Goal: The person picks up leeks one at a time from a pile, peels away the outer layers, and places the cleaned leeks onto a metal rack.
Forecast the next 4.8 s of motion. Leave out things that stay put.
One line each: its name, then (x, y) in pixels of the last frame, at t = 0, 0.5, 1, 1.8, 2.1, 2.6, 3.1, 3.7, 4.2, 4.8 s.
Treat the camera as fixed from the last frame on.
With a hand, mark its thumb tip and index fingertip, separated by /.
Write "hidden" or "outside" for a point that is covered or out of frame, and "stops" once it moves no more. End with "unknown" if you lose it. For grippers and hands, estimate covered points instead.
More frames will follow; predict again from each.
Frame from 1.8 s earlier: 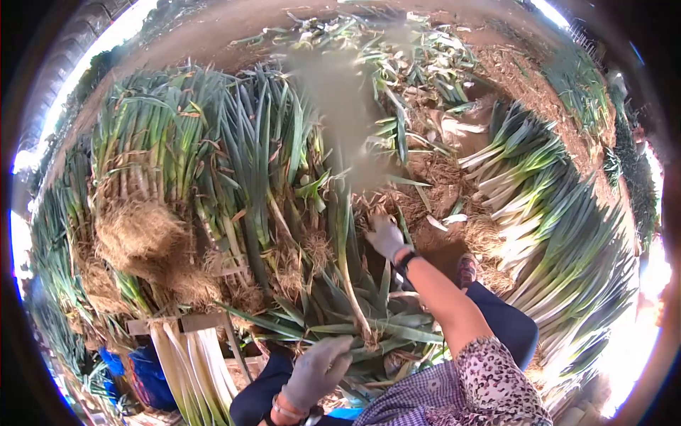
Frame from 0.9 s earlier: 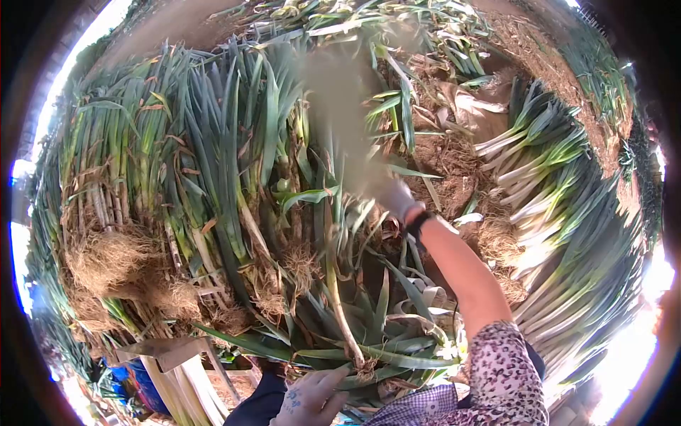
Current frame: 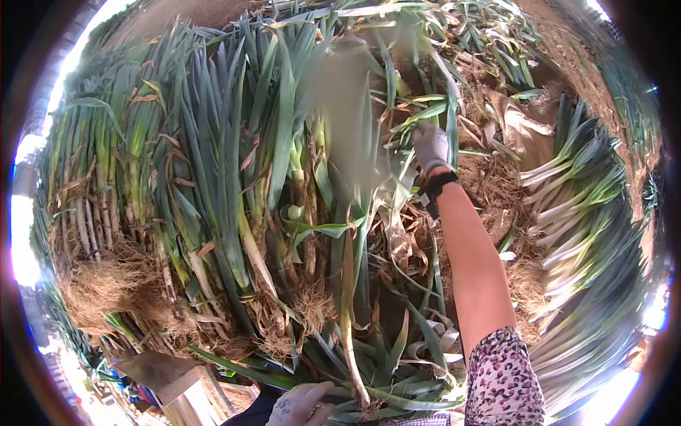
long leek with curved white stalk: (347, 290) (347, 290) (347, 290) (347, 290) (347, 290) (347, 290) (347, 290) (347, 290) (333, 398) (262, 397)
loose leek leaves: (403, 189) (406, 171) (389, 157) outside hidden outside hidden hidden hidden hidden
left hand: (330, 409)/(334, 386) (324, 375)/(323, 350) (325, 402)/(327, 377) outside unknown
right hand: (414, 129)/(414, 125) (415, 108)/(417, 108) (404, 144)/(390, 153) outside unknown

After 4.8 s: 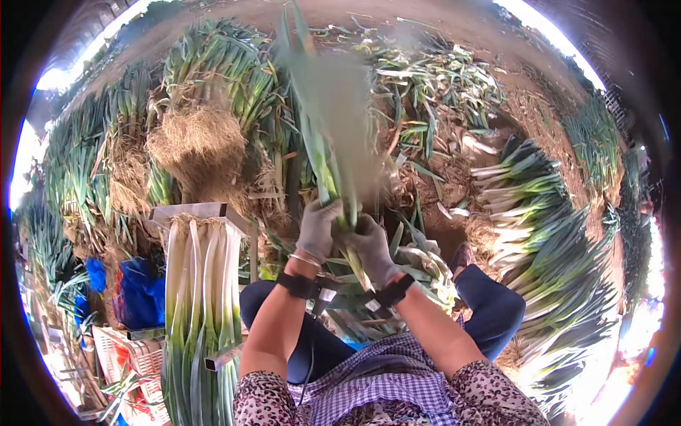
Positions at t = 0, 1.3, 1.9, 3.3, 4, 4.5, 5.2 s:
long leek with curved white stalk: (334, 195) (328, 179) (307, 174) (284, 161) (281, 149) (285, 151) (266, 175)
left hand: (340, 197)/(346, 195) (339, 188)/(334, 180) (317, 184)/(313, 176) (281, 166)/(292, 157) (295, 153)/(314, 149) (297, 158)/(316, 154) (287, 168)/(301, 153)
right hand: (340, 232)/(344, 222) (342, 212)/(344, 205) (353, 223)/(355, 219) (356, 256)/(354, 250) (356, 266)/(359, 261) (399, 261)/(395, 248) (326, 191)/(331, 185)

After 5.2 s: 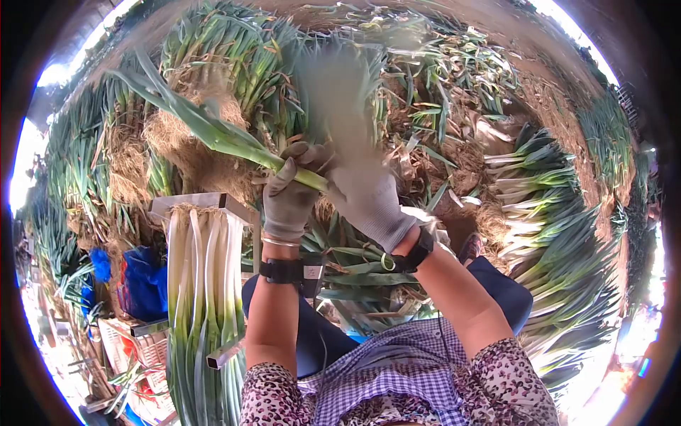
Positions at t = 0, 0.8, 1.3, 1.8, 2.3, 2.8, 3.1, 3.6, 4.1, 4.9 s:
long leek with curved white stalk: (268, 161) (303, 136) (276, 158) (278, 149) (296, 135) (292, 142) (289, 135) (291, 117) (266, 133) (304, 147)
left hand: (287, 162)/(303, 145) (329, 159)/(340, 154) (330, 159)/(332, 157) (336, 174)/(346, 168) (348, 175)/(358, 169) (340, 171)/(347, 166) (341, 174)/(348, 170) (343, 173)/(353, 162) (308, 164)/(321, 154) (326, 157)/(334, 154)
right hand: (331, 187)/(337, 180) (364, 235)/(364, 223) (395, 210)/(400, 198) (371, 202)/(374, 199) (367, 217)/(374, 215) (367, 234)/(370, 233) (354, 236)/(364, 232) (368, 218)/(369, 217) (405, 263)/(405, 256) (387, 270)/(375, 261)

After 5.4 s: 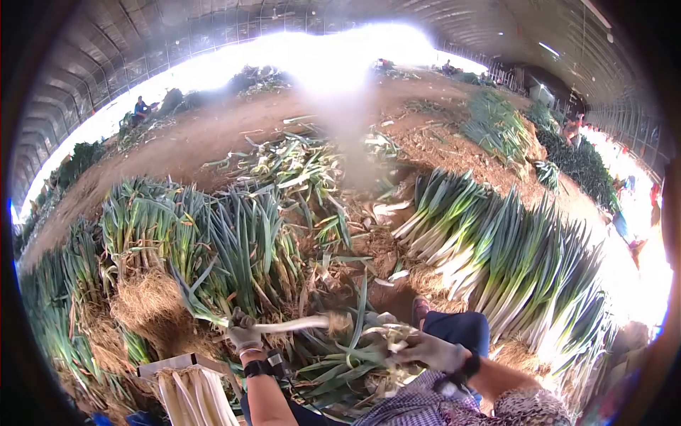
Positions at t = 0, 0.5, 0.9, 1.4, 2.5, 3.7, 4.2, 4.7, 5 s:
long leek with curved white stalk: (225, 322) (242, 322) (335, 316) outside hidden outside stops
leek with brownish outer skin: hidden hidden hidden hidden hidden (295, 267) (294, 263) (341, 298) (341, 293)
left hand: (234, 311)/(235, 311) (246, 311)/(249, 305) (347, 321)/(330, 306) unknown
right hand: (386, 363)/(372, 347) (382, 286)/(374, 279) (343, 315)/(344, 318) (325, 273)/(303, 250) outside (295, 304)/(295, 300) (298, 292)/(303, 292) (360, 329)/(358, 323) (391, 354)/(389, 342)

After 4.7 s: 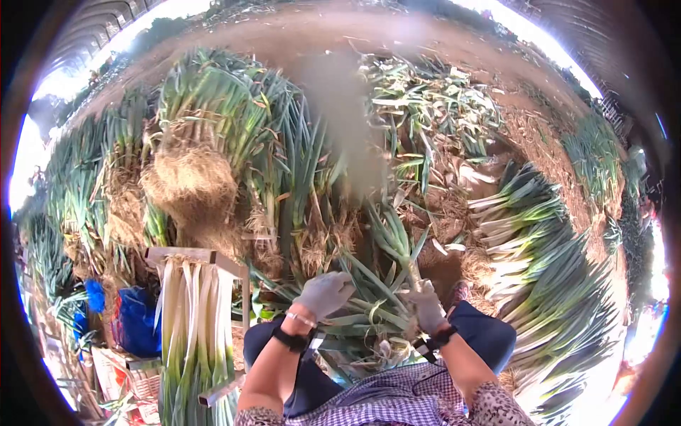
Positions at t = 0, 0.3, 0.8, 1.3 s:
leek with brownish outer skin: (404, 253) (425, 262) (323, 259) (281, 245)
left hand: (352, 285)/(348, 280) (377, 245)/(390, 240) (307, 253)/(308, 242) (285, 242)/(304, 243)
right hand: (407, 295)/(408, 287) (436, 351)/(441, 337) (342, 303)/(343, 280) (309, 287)/(308, 277)

